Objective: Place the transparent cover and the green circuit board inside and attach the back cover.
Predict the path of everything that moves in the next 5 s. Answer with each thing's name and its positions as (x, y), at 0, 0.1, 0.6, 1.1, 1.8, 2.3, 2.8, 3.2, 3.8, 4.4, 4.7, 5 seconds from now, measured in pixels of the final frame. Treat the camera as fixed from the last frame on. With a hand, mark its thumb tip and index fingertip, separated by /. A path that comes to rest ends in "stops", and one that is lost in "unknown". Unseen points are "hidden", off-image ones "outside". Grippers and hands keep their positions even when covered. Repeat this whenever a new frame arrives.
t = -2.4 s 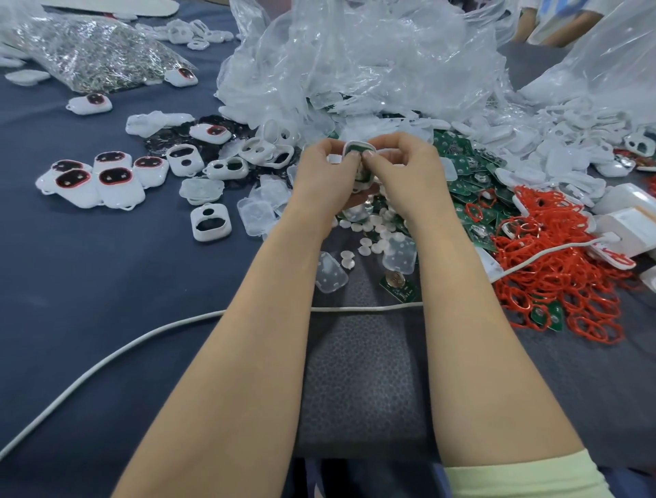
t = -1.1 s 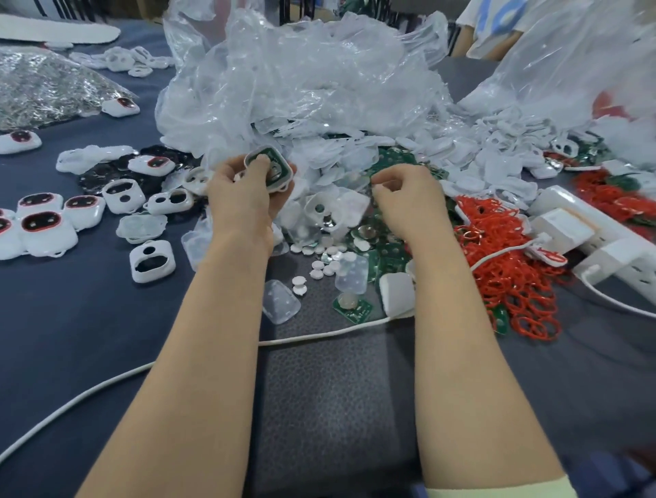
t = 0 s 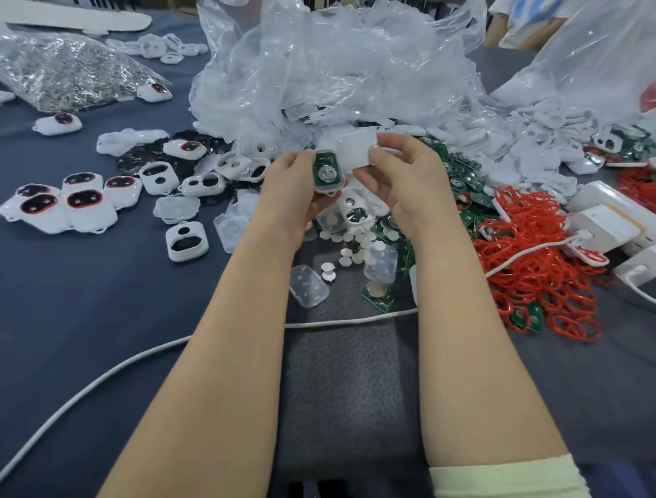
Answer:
white casing with green circuit board: (327, 171) (327, 175) (327, 171) (326, 173) (333, 176) (338, 170) (332, 172) (336, 172) (343, 170) (349, 166) (343, 164) (342, 166)
white plastic back cover: (356, 148) (352, 149) (356, 141) (325, 158) (332, 163) (339, 162) (333, 163) (336, 165) (342, 166) (350, 161) (343, 159) (342, 160)
left hand: (316, 159)/(323, 158) (316, 161)/(323, 160) (310, 167)/(319, 158) (302, 155)/(316, 149) (315, 149)/(323, 150) (324, 155)/(337, 143) (315, 151)/(331, 148) (326, 158)/(333, 150) (345, 166)/(347, 146) (352, 157)/(344, 140) (354, 166)/(352, 150) (345, 177)/(344, 150)
right hand: (369, 151)/(372, 139) (365, 160)/(371, 139) (363, 154)/(367, 150) (341, 176)/(347, 173) (337, 160)/(338, 153) (345, 163)/(343, 146) (332, 168)/(336, 134) (344, 156)/(337, 136) (353, 152)/(347, 151) (359, 156)/(356, 151) (358, 159)/(358, 155) (354, 157)/(349, 154)

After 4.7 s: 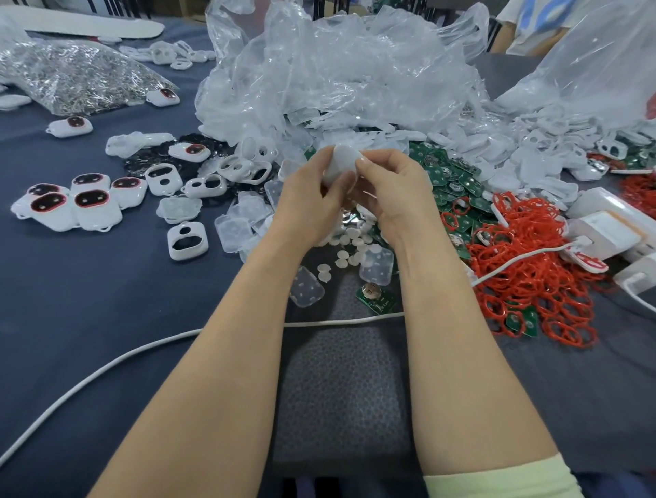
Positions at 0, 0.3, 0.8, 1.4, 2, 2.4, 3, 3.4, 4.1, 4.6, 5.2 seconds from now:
left hand: (352, 170)/(350, 154) (343, 181)/(343, 154) (338, 171)/(338, 158) (330, 162)/(326, 150) (323, 159)/(326, 164) (338, 160)/(340, 152) (327, 168)/(337, 157) (310, 145)/(334, 161) (316, 158)/(321, 157) (327, 158)/(331, 153) (336, 159)/(333, 161)
right hand: (356, 163)/(356, 159) (351, 161)/(347, 158) (346, 165)/(349, 152) (351, 166)/(345, 169) (330, 184)/(325, 182) (351, 163)/(350, 150) (342, 168)/(338, 166) (347, 158)/(343, 148) (337, 179)/(332, 161) (341, 162)/(332, 160) (342, 164)/(335, 166)

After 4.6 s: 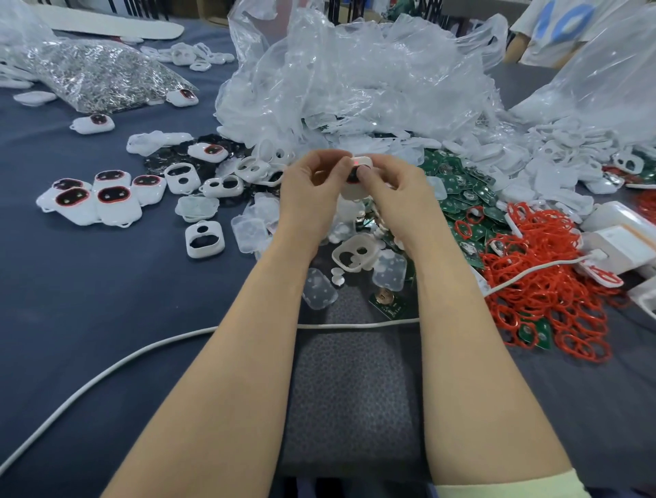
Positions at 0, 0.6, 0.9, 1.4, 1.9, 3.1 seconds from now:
white casing with green circuit board: (357, 175) (355, 172) (358, 169) (350, 167) (352, 174) (136, 173)
left hand: (345, 162)/(350, 158) (354, 164)/(351, 165) (360, 162)/(359, 165) (344, 161)/(338, 156) (352, 180)/(351, 160) (53, 170)/(55, 146)
right hand: (359, 167)/(350, 164) (360, 169)/(352, 171) (365, 165)/(361, 164) (377, 159)/(362, 149) (365, 174)/(356, 163) (148, 158)/(165, 170)

